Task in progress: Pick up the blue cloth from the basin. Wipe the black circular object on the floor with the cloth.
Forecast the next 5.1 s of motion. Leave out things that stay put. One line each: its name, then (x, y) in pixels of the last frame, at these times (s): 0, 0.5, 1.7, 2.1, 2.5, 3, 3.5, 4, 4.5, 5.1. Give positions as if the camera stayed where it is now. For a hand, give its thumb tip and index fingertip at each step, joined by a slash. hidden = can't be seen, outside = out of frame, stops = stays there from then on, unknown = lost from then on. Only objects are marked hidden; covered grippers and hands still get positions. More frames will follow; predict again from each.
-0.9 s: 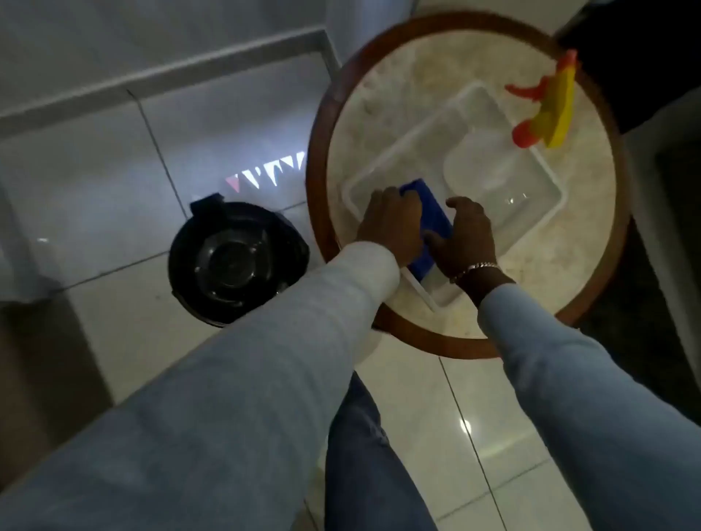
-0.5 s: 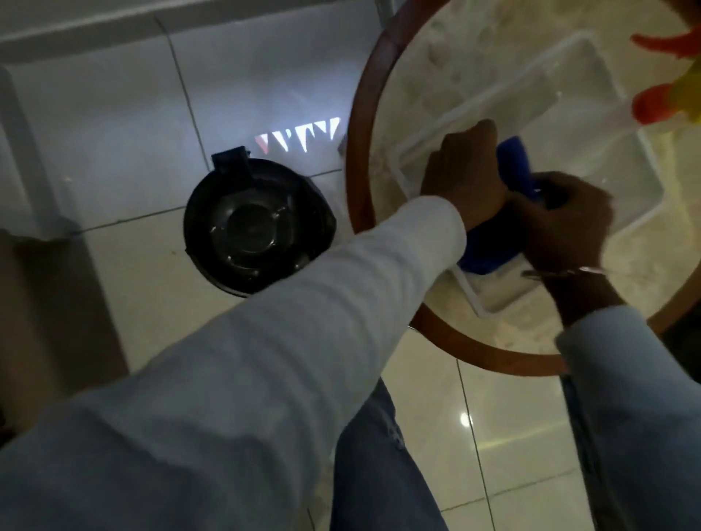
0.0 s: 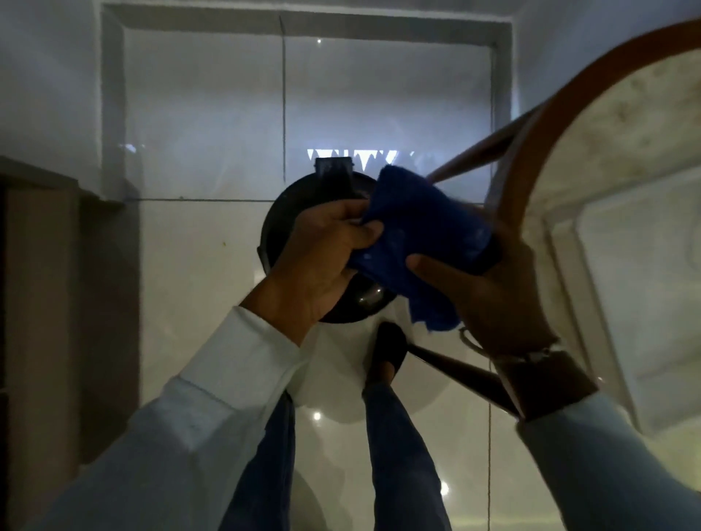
blue cloth: (422, 243) (349, 209) (368, 245) (370, 237) (358, 276) (363, 238) (326, 220) (316, 234) (320, 255) (320, 250)
left hand: (380, 225)/(390, 205) (317, 302)/(285, 222) (314, 296)/(295, 216) (315, 299)/(294, 215) (316, 297)/(295, 215) (317, 296)/(294, 214) (317, 294)/(282, 209) (335, 255)/(318, 205) (342, 266)/(330, 227) (344, 258)/(329, 220)
right hand: (414, 254)/(435, 214) (364, 236)/(356, 203) (334, 258)/(361, 231) (340, 256)/(362, 223) (325, 303)/(343, 262) (333, 253)/(351, 224) (308, 222)/(315, 201) (351, 217)/(346, 185) (354, 213)/(349, 183) (357, 206)/(358, 176)

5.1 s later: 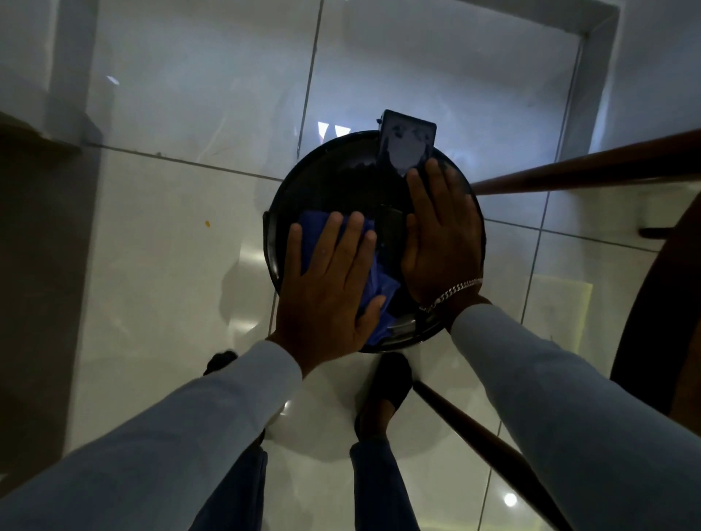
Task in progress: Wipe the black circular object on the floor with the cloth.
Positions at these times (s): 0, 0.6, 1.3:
blue cloth: (345, 272) (318, 293) (334, 260)
left hand: (378, 288)/(365, 230) (333, 281)/(292, 261) (339, 245)/(302, 235)
right hand: (409, 215)/(420, 171) (408, 216)/(418, 172) (417, 215)/(434, 173)

